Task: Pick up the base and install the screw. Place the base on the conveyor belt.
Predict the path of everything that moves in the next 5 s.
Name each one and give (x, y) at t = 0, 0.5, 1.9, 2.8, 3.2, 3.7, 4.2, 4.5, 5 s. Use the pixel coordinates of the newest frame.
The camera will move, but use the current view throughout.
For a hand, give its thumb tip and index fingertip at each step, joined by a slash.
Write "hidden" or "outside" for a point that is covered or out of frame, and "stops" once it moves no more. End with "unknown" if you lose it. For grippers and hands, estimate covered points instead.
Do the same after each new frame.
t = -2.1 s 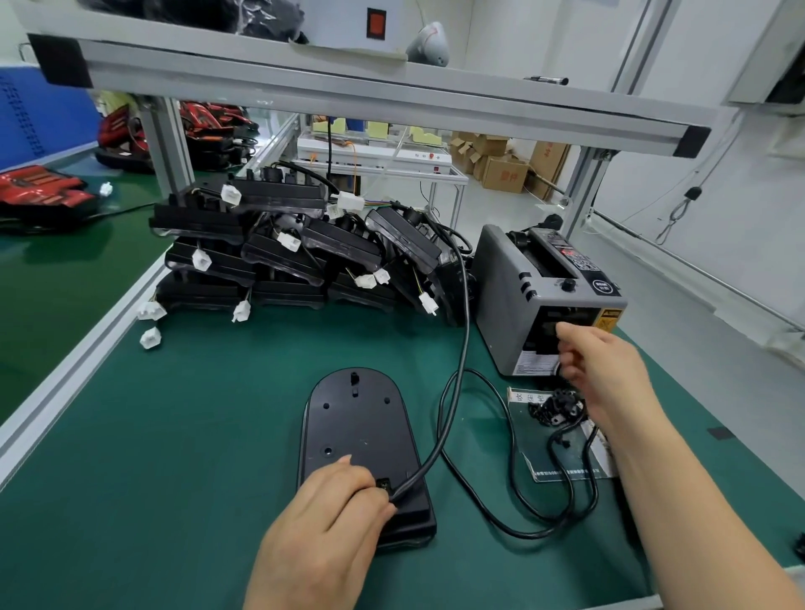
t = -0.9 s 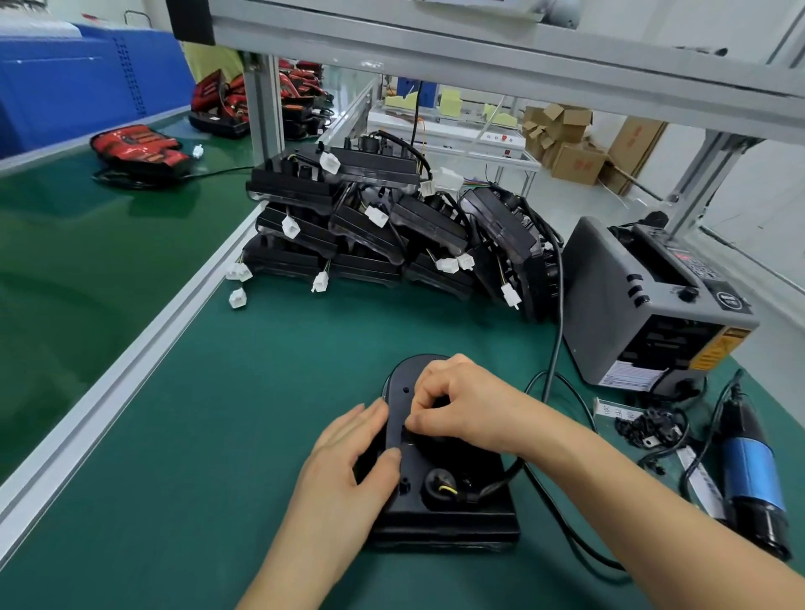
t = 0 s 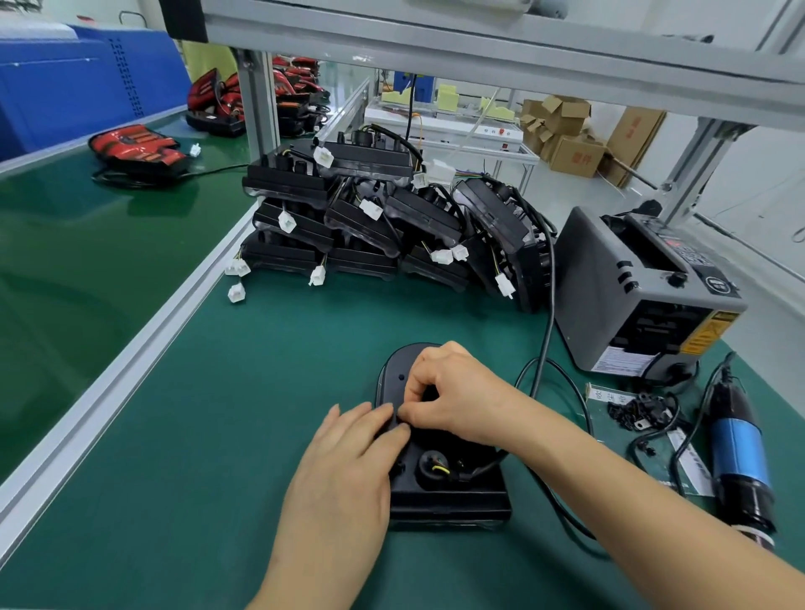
black plastic base with cable: (436, 438) (436, 438) (436, 438) (435, 436) (434, 435) (414, 426) (200, 352) outside outside
left hand: (376, 457)/(401, 438) (338, 472)/(385, 417) (340, 475)/(390, 417) (347, 449)/(339, 469) (380, 423)/(359, 472) (384, 431)/(380, 416) (179, 382)/(177, 359) outside outside
right hand: (395, 410)/(406, 415) (404, 402)/(406, 399) (541, 200)/(526, 194) (388, 334)/(376, 326) (477, 418)/(517, 458) (468, 399)/(468, 434) (353, 380)/(346, 328) (358, 403)/(351, 364) (362, 412)/(351, 376)

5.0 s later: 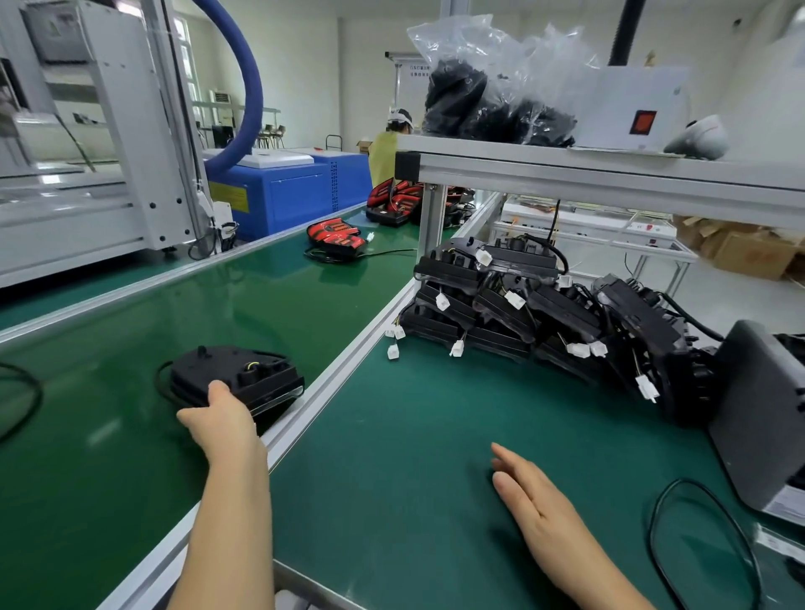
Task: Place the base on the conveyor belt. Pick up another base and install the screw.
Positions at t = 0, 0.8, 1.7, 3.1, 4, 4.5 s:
black plastic base with cable: (234, 380) (219, 391) (257, 407) stops
black plastic base with cable: (640, 313) (640, 313) (640, 313) (579, 437) (566, 516) (569, 519)
left hand: (215, 388)/(211, 404) (210, 399)/(165, 431) (424, 355)/(437, 350) (505, 402)/(521, 409) (523, 505)/(528, 470) (527, 499)/(525, 456)
right hand: (493, 475)/(485, 440) (495, 481)/(483, 451) (535, 448)/(535, 417) (616, 524)/(596, 436) (575, 609)/(551, 520) (592, 593)/(584, 542)

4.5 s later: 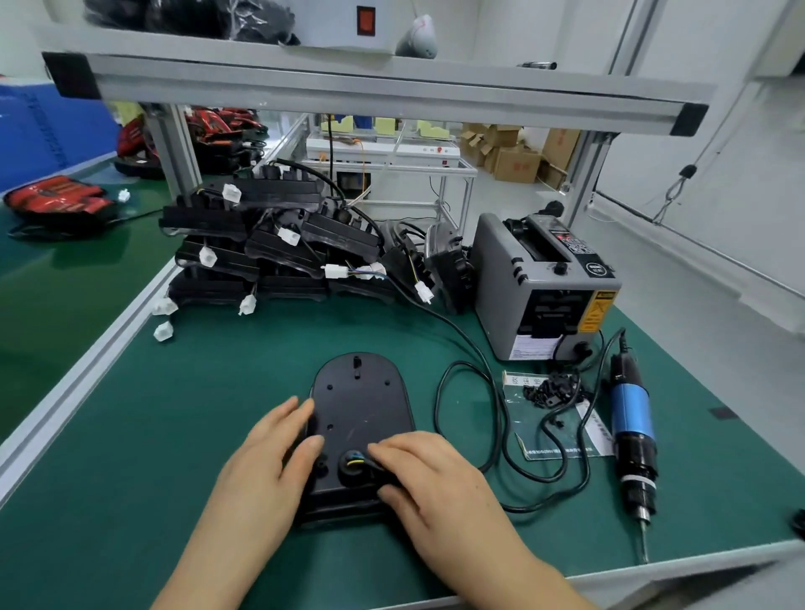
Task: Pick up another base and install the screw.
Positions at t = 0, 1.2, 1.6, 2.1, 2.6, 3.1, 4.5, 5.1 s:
small black cable clamp: hidden hidden (437, 394) (392, 421) (390, 450) (385, 466) (384, 451) (384, 453)
left hand: (318, 436)/(315, 395) (349, 455)/(356, 405) (369, 413)/(388, 397) (387, 420)/(396, 420) (382, 443)/(383, 452) (371, 472)/(369, 465) (374, 459)/(383, 443) (383, 469)/(381, 465)
right hand: (381, 492)/(371, 451) (558, 375)/(557, 382) (442, 393)/(441, 405) (389, 432)/(394, 430) (393, 440)/(397, 456) (386, 475)/(397, 486) (378, 447)/(381, 441) (379, 449)/(386, 455)

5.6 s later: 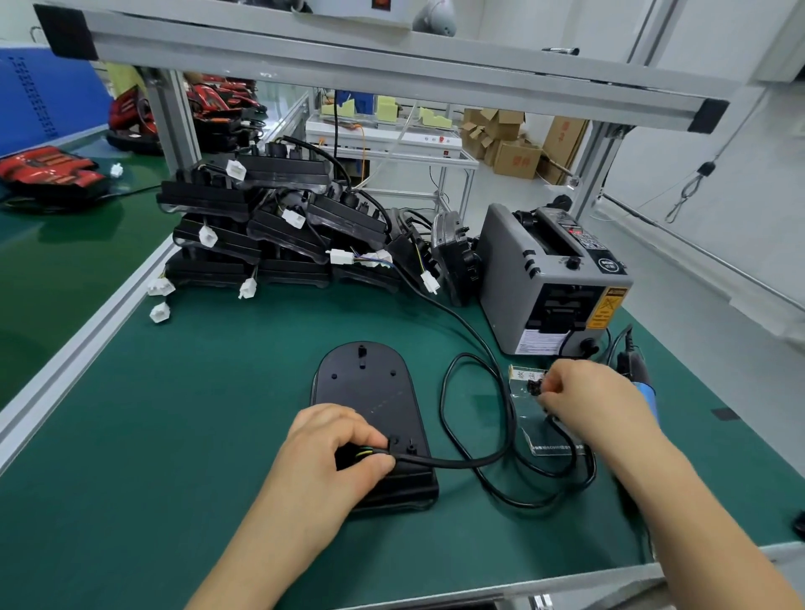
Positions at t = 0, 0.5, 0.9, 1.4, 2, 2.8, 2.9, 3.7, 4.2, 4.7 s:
small screw: hidden hidden (512, 378) (394, 438) (391, 444) (381, 448) (382, 447) (380, 451) hidden hidden
left hand: (390, 461)/(389, 459) (390, 458)/(389, 457) (393, 455)/(388, 450) (391, 456)/(392, 457) (391, 460)/(392, 458) (366, 458)/(376, 458) (367, 457)/(374, 457) (366, 457)/(375, 459) (406, 455)/(381, 449) (377, 471)/(379, 464)
right hand: (549, 390)/(547, 394) (558, 393)/(553, 394) (519, 371)/(517, 385) (393, 439)/(396, 448) (388, 437)/(394, 444) (377, 442)/(391, 439) stops

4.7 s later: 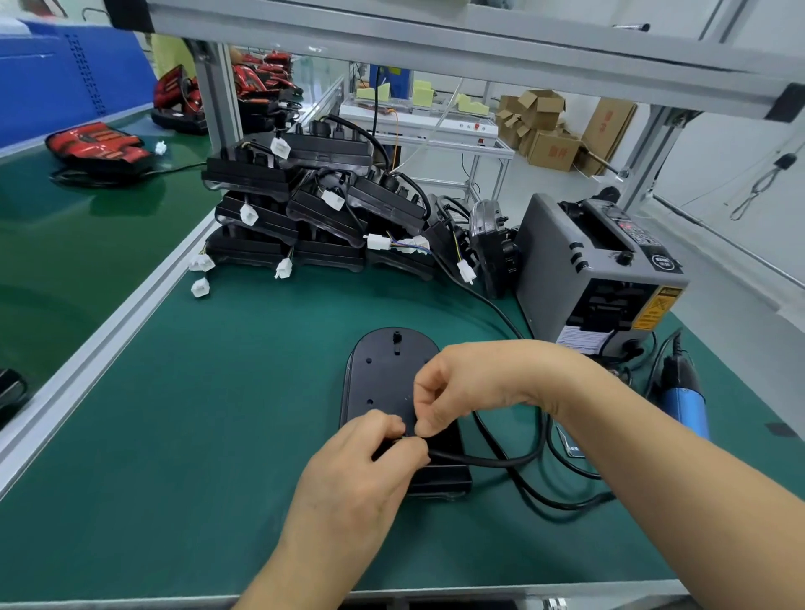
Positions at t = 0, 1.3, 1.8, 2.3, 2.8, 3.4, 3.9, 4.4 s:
blue and black electric screwdriver: (686, 413) (690, 441) (669, 357) (518, 280) (487, 278) (467, 280) (460, 286) (458, 290)
left hand: (411, 458)/(414, 452) (423, 448)/(415, 454) stops
right hand: (409, 433)/(421, 425) (659, 394)/(670, 376) (647, 272)/(649, 279) (564, 191)/(574, 194) (533, 173)/(553, 171) (506, 170)/(527, 169) (482, 172)/(507, 169) (462, 175)/(484, 163)

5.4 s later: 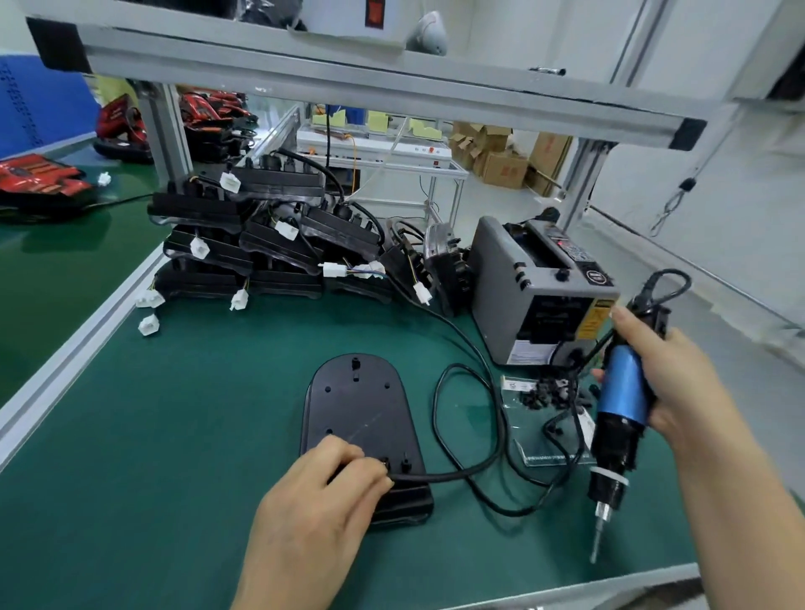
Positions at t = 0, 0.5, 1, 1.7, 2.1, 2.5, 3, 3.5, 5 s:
blue and black electric screwdriver: (621, 409) (614, 423) (614, 426) (637, 412) stops
left hand: (385, 475)/(380, 478) (385, 474)/(383, 476) (385, 474)/(382, 475) (387, 473)/(383, 476) (385, 473)/(384, 477) (387, 472)/(384, 476) (387, 472)/(384, 476) (389, 476)/(386, 476) (314, 439)/(315, 396)
right hand: (609, 307)/(617, 328) (594, 347)/(606, 380) (595, 357)/(621, 382) (599, 356)/(624, 341) (556, 331)/(546, 329) (559, 311)/(559, 322) (561, 318)/(561, 325) (561, 319)/(564, 324) (328, 423)/(333, 429)

